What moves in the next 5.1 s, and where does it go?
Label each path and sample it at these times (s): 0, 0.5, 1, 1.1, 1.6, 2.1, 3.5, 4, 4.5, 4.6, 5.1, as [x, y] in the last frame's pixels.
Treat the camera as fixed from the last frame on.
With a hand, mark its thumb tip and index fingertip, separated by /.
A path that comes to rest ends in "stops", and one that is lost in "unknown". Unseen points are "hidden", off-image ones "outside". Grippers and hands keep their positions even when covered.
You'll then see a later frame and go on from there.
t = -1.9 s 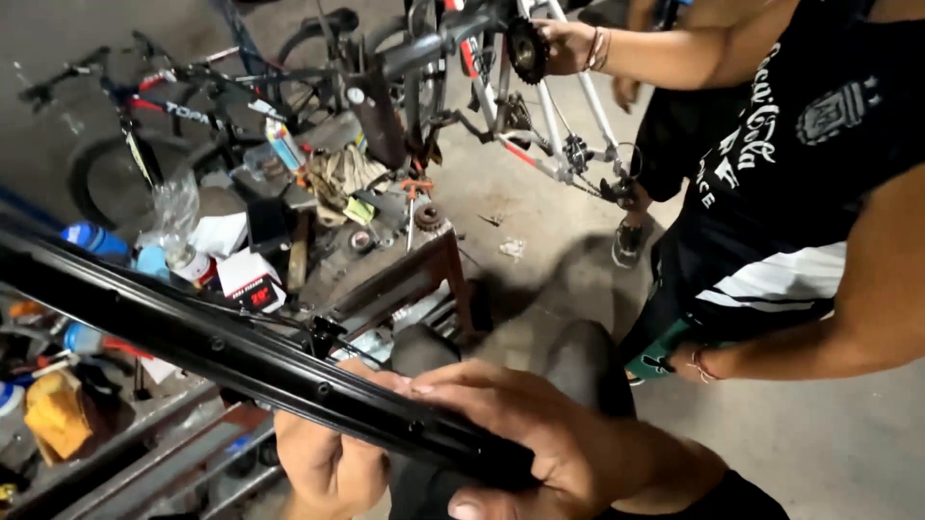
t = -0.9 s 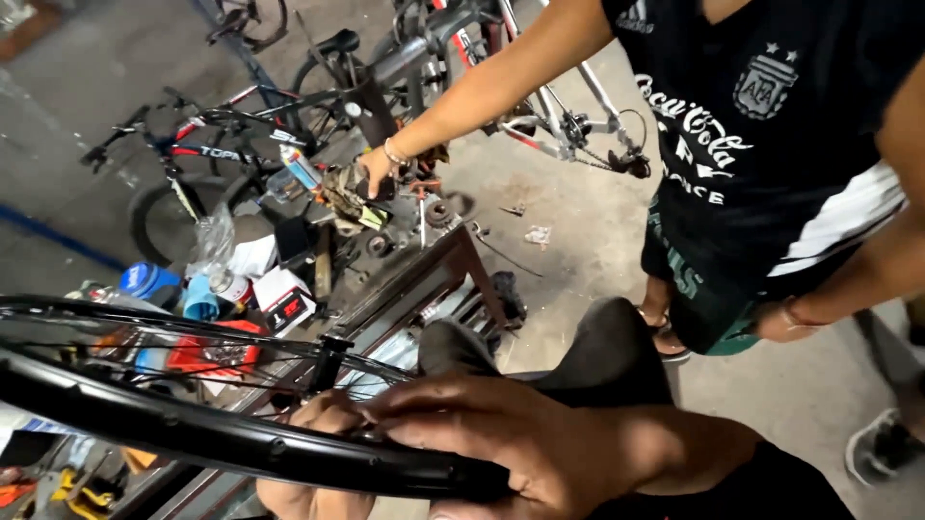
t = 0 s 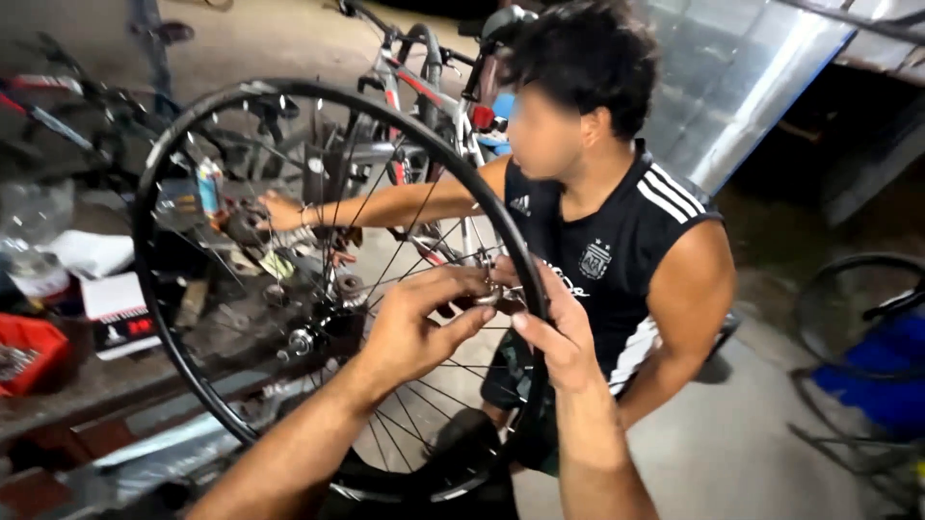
black spoked bicycle wheel: [330, 325] [321, 326] [323, 325] [322, 324] [317, 322] [316, 324] [311, 340] stops
round silver spoke wrench: [494, 293] [483, 307] [497, 323] [499, 324] [509, 327] [519, 329] [500, 312] [504, 311] [506, 313] [506, 311] [511, 318]
left hand: [492, 308]/[488, 294] [491, 326]/[486, 314] [501, 345]/[500, 329] [504, 343]/[504, 324] [501, 339]/[511, 331] [514, 314]/[504, 320] [505, 323]/[502, 298] [498, 309]/[494, 285] [493, 306]/[497, 294] [499, 307]/[504, 306] [489, 308]/[503, 311]
right hand: [516, 317]/[520, 257] [521, 334]/[532, 271] [546, 281]/[516, 239] [547, 278]/[514, 236] [541, 279]/[510, 235] [536, 282]/[511, 234] [531, 340]/[527, 266] [543, 330]/[537, 266] [557, 334]/[547, 284] [556, 336]/[547, 284] [553, 338]/[539, 274]

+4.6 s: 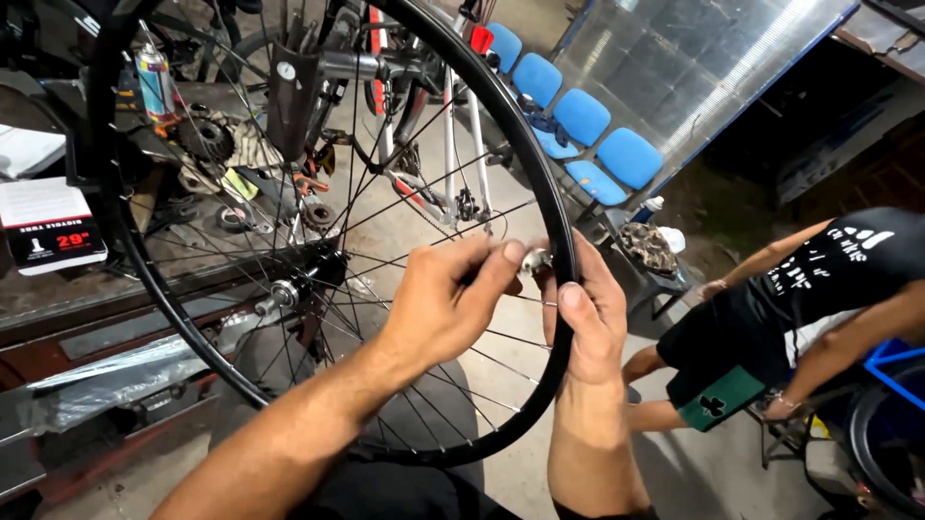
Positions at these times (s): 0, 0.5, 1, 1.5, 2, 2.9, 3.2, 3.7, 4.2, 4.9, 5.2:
black spoked bicycle wheel: [314, 273] [313, 276] [312, 277] [313, 282] [341, 282] [333, 292] [329, 287] [323, 288] [330, 289] [344, 293] [356, 297]
round silver spoke wrench: [533, 261] [538, 270] [533, 275] [535, 280] [565, 347] [544, 266] [551, 261] [551, 260] [567, 267] [578, 281] [590, 276]
left hand: [528, 257]/[531, 256] [516, 257]/[529, 261] [532, 288]/[527, 254] [541, 286]/[537, 258] [562, 362]/[569, 322] [552, 295]/[544, 243] [558, 292]/[546, 246] [553, 289]/[548, 237] [556, 263]/[547, 265] [564, 270]/[553, 275] [575, 281]/[573, 270]
right hand: [575, 291]/[566, 236] [575, 293]/[563, 225] [575, 302]/[563, 235] [576, 306]/[572, 246] [616, 310]/[598, 217] [596, 304]/[594, 226] [596, 298]/[592, 217] [596, 290]/[573, 234] [599, 296]/[591, 219] [616, 310]/[613, 262] [666, 298]/[630, 267]

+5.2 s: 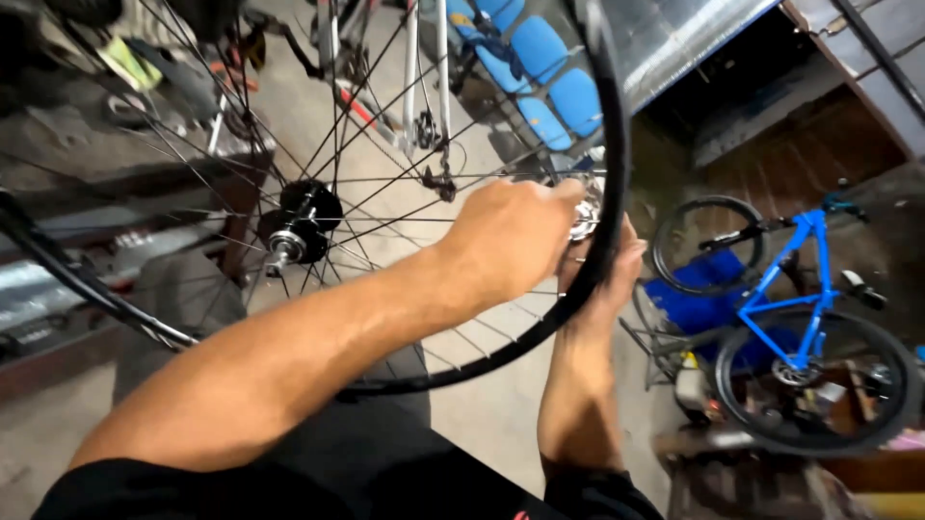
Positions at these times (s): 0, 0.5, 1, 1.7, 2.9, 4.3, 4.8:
black spoked bicycle wheel: [303, 220] [315, 235] [317, 219] [245, 163] [319, 169] [324, 179] [298, 175]
round silver spoke wrench: [582, 220] [581, 221] [554, 219] [518, 200] [543, 160] [528, 156] [526, 152]
left hand: [567, 223]/[563, 211] [566, 231]/[570, 232] [555, 227]/[553, 214] [517, 233]/[514, 211] [546, 184]/[553, 148] [532, 154]/[521, 163] [529, 149]/[522, 158]
right hand: [644, 248]/[610, 213] [624, 218]/[576, 203] [624, 228]/[584, 200] [549, 134]/[544, 75] [542, 206]/[546, 109] [547, 205]/[553, 114] [540, 203]/[543, 114]

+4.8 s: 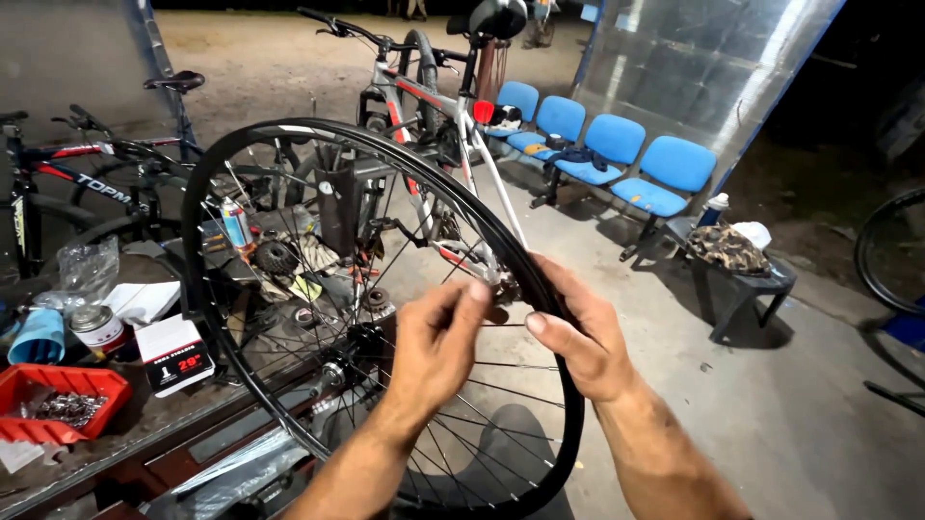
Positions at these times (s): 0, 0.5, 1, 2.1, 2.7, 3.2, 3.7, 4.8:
round silver spoke wrench: [499, 287] [499, 284] [525, 297] [528, 302] [528, 308] [550, 342] [515, 306] [530, 298]
left hand: [497, 286]/[500, 291] [491, 289]/[499, 293] [537, 317]/[512, 280] [525, 305]/[521, 282] [532, 316]/[521, 284] [569, 364]/[559, 318] [538, 323]/[508, 283] [519, 293]/[523, 295]
right hand: [530, 317]/[520, 250] [532, 318]/[522, 252] [564, 316]/[551, 262] [563, 330]/[563, 255] [572, 329]/[573, 265] [590, 363]/[582, 302] [554, 313]/[536, 242] [562, 321]/[557, 252]

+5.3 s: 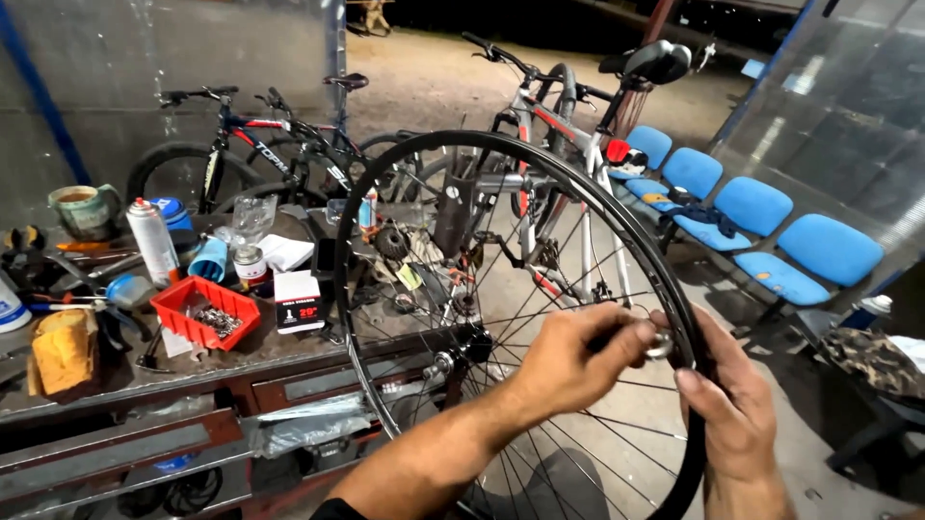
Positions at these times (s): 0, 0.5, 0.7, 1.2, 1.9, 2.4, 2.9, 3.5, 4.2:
black spoked bicycle wheel: [462, 347] [472, 343] [473, 345] [470, 345] [482, 353] [463, 336] [463, 331] [459, 338] [490, 352]
round silver spoke wrench: [658, 345] [657, 345] [657, 346] [662, 351] [683, 377] [623, 331] [625, 314] [640, 314] [629, 355]
left hand: [651, 338]/[647, 338] [644, 334]/[652, 333] [658, 373]/[653, 329] [670, 375]/[665, 325] [693, 402]/[685, 353] [639, 348]/[624, 306] [639, 336]/[623, 297] [635, 296]/[637, 318] [637, 382]/[632, 365]
right hand: [686, 377]/[682, 312] [687, 382]/[702, 310] [689, 380]/[700, 322] [693, 385]/[707, 320] [680, 338]/[670, 246] [671, 368]/[673, 288] [668, 352]/[671, 275] [672, 360]/[675, 294] [762, 319]/[742, 280]

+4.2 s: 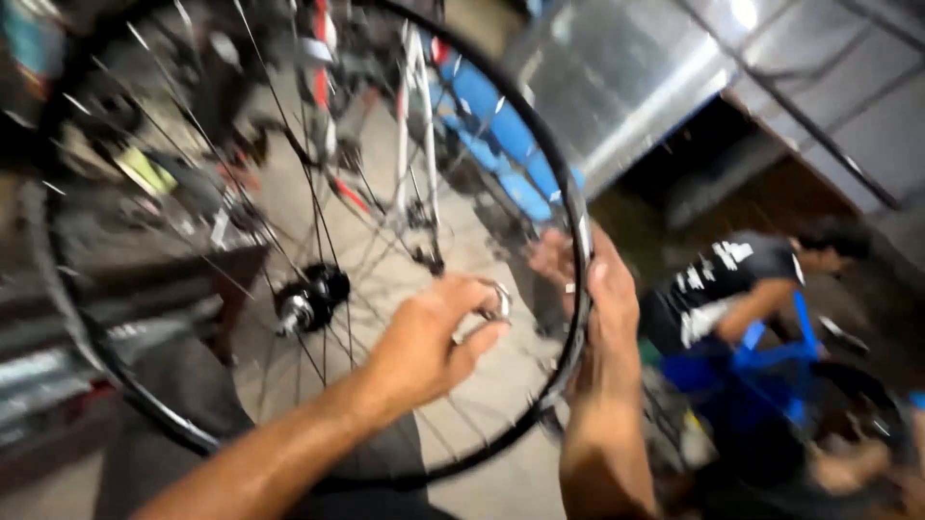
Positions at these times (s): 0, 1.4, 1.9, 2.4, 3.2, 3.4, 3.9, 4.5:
black spoked bicycle wheel: [314, 296] [317, 262] [262, 280] [308, 283] [310, 287] [340, 302] [385, 336] [242, 286]
round silver spoke wrench: [494, 302] hidden hidden [480, 39] [526, 33] [541, 32] [590, 26] hidden
right hand: [601, 262]/[578, 221] [458, 146]/[385, 71] [298, 263]/[280, 196] [278, 293]/[257, 239] [307, 347]/[267, 315] [324, 342]/[305, 298] [379, 273]/[281, 357] [309, 235]/[244, 241]

